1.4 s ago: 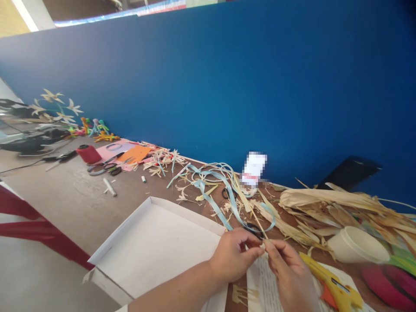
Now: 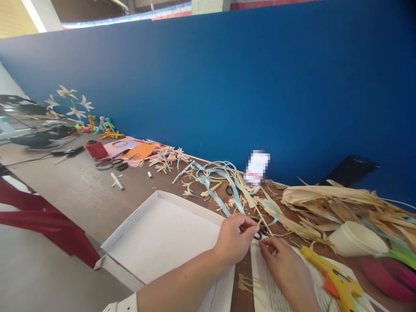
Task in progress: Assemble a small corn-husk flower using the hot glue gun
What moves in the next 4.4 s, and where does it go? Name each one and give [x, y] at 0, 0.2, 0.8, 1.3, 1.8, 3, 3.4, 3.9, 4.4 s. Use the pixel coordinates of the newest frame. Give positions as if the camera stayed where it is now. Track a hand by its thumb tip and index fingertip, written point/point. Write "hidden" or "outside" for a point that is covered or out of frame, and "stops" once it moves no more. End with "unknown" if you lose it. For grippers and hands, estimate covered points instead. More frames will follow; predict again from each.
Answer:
small corn-husk flower piece: [259, 240] [263, 238] [261, 234] [265, 233] [270, 239] stops
left hand: [257, 227]/[257, 228] [256, 225]/[256, 227] [258, 228]/[258, 230] [264, 232]/[259, 227] [270, 243]/[265, 239] [272, 246]/[265, 243] [273, 248]/[265, 243] [274, 250]/[265, 243] [270, 250]/[264, 244]
right hand: [264, 242]/[262, 246] [267, 239]/[266, 240] [263, 238]/[262, 237] [274, 239]/[270, 232] [278, 240]/[275, 234] [274, 237]/[272, 236] [275, 237]/[272, 235] [276, 237]/[273, 234] [269, 237]/[272, 233]

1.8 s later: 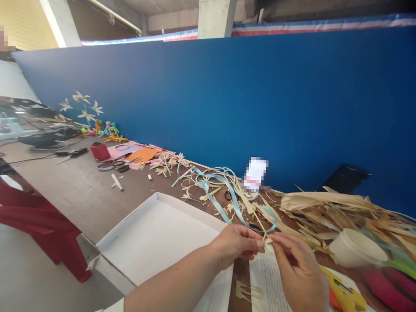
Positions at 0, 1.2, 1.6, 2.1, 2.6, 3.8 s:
left hand: [267, 245]/[263, 243] [270, 249]/[262, 247] [271, 251]/[263, 247] [272, 252]/[263, 247] [268, 253]/[262, 248] [271, 248]/[266, 244]
right hand: [276, 243]/[273, 237] [271, 240]/[270, 241] [273, 240]/[270, 240] [274, 239]/[271, 238] [267, 240]/[270, 238] [272, 238]/[271, 238]

